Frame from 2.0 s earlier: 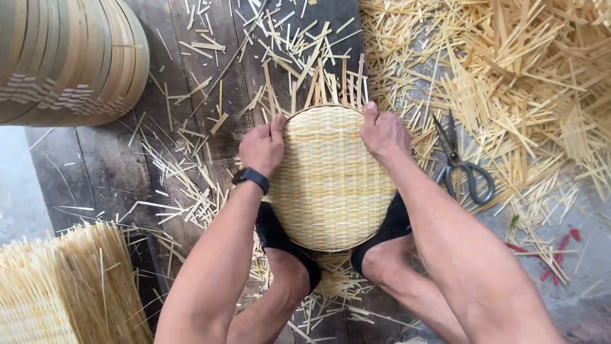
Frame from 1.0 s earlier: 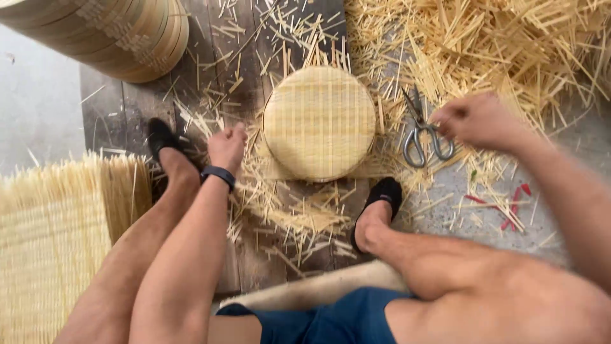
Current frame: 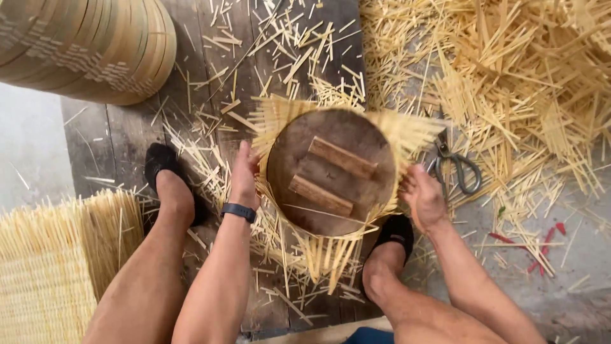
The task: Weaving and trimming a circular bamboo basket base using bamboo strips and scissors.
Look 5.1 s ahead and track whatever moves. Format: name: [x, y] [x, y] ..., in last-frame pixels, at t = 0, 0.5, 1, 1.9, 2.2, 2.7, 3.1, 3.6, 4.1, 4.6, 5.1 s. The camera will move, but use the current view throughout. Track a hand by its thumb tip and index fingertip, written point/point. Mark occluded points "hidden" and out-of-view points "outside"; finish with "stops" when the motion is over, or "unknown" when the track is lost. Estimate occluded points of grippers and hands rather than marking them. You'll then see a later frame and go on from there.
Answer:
round woven bamboo basket tray: [331, 174] [330, 164] [327, 155] [326, 162] [327, 164] [322, 168] [323, 169] [320, 170] stops
dark round wooden mold with two handles: [331, 172] [329, 166] [325, 159] [324, 165] [325, 167] [320, 172] [320, 171] [318, 172] stops
large metal scissors: [447, 159] [439, 165] [436, 197] [391, 152] [409, 160] [401, 151] [397, 148] [397, 149] [383, 142] [379, 141] [376, 142]
left hand: [241, 147]/[251, 152] [362, 171]/[315, 135] [353, 180]/[300, 129] [348, 185]/[303, 132] [343, 196]/[309, 135] [330, 206]/[316, 136] [332, 209]/[314, 139] [346, 198]/[294, 147] [341, 208]/[299, 148] [334, 214]/[305, 148] [315, 222]/[314, 150]
right hand: [422, 166]/[407, 162] [434, 200]/[455, 183] [421, 209]/[435, 213] [390, 165]/[416, 160] [412, 167]/[426, 164] [414, 161]/[424, 157] [412, 156]/[417, 153] [409, 153]/[422, 157] [392, 158]/[407, 139] [380, 150]/[401, 136] [384, 142]/[394, 133]

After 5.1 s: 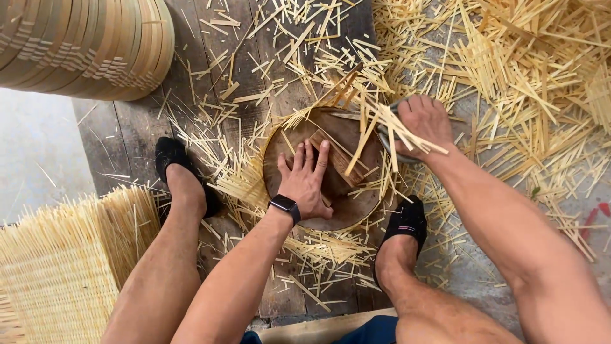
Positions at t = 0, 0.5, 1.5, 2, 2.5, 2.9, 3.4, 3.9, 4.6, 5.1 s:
large metal scissors: [390, 129] [394, 140] [386, 134] [383, 131] [388, 134] [410, 147] [400, 143] [410, 151] [430, 163] [396, 135]
left hand: [327, 217]/[322, 142] [358, 186]/[319, 137] [335, 212]/[347, 152] [333, 198]/[347, 162] [326, 200]/[349, 171] [351, 168]/[302, 159] [346, 143]/[285, 162] [357, 157]/[294, 150] [357, 157]/[294, 150] [364, 166]/[301, 146]
right hand: [400, 128]/[411, 117] [398, 128]/[414, 122] [395, 141]/[416, 129] [410, 141]/[414, 121] [409, 140]/[413, 118] [407, 161]/[428, 141] [398, 144]/[419, 130] [426, 155]/[438, 139] [432, 171]/[451, 148] [409, 152]/[423, 141]

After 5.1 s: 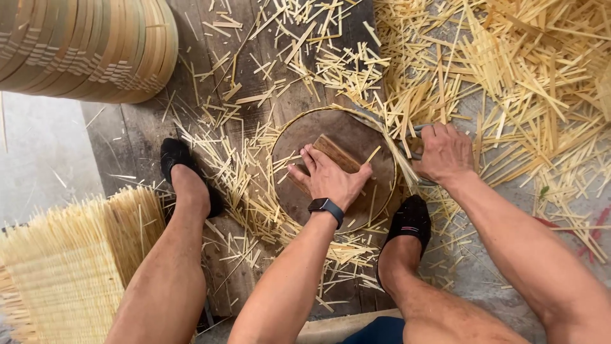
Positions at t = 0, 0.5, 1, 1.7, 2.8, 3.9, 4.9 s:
round woven bamboo basket tray: [333, 170] [331, 175] [329, 177] [328, 180] [324, 186] stops
dark round wooden mold with two handles: [333, 170] [331, 175] [329, 177] [328, 180] [324, 186] stops
large metal scissors: [403, 136] [404, 138] [401, 135] [395, 134] [387, 137] [484, 130] [484, 130]
left hand: [370, 167]/[307, 147] [369, 184]/[313, 145] [361, 202]/[324, 144] [349, 212]/[339, 154] [325, 212]/[351, 196] [347, 154]/[351, 146] [291, 143]/[287, 141]
right hand: [417, 153]/[431, 141] [429, 143]/[438, 134] [426, 145]/[435, 136] [405, 146]/[423, 130] [401, 148]/[416, 133] [515, 94]/[513, 100] [403, 205]/[407, 201]

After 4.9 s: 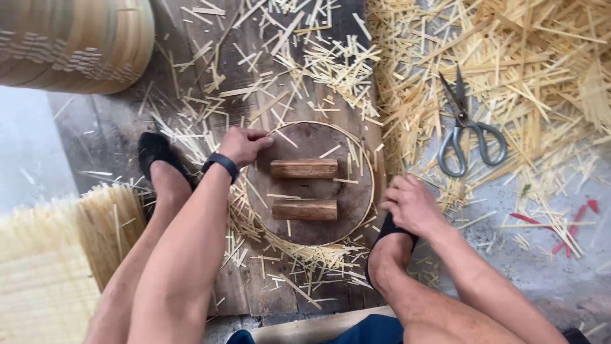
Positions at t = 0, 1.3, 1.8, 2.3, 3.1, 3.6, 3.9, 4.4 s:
round woven bamboo basket tray: [308, 183] [327, 152] [327, 147] [325, 163] [332, 122] [217, 123] [278, 143] [322, 136]
dark round wooden mold with two handles: [308, 183] [323, 157] [325, 153] [325, 174] [356, 179] [345, 177] [296, 158] [296, 158]
left hand: [271, 139]/[267, 136] [283, 198]/[279, 199] [328, 215]/[321, 219] [316, 213]/[318, 215] [289, 174]/[276, 132] [105, 140]/[145, 170] [188, 168]/[218, 163] [270, 204]/[253, 179]
right hand: [387, 202]/[390, 198] [387, 173]/[391, 173] [388, 174]/[393, 175] [325, 192]/[330, 153] [355, 168]/[351, 146] [368, 197]/[362, 179] [369, 210]/[356, 193] [379, 213]/[372, 208]

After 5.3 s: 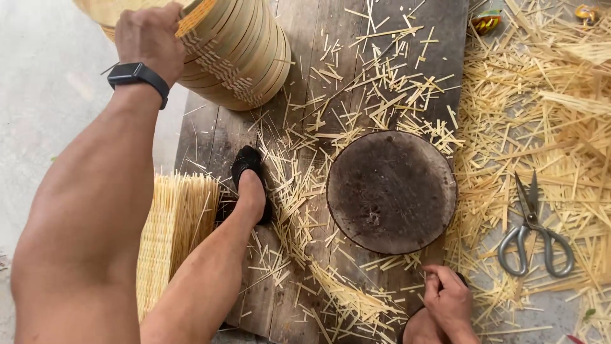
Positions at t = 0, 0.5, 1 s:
round woven bamboo basket tray: [143, 13] outside hidden
left hand: [167, 29]/[182, 25] [186, 36]/[189, 19] unknown
right hand: [432, 275]/[427, 267] [432, 268]/[427, 262] [513, 271]/[512, 264]

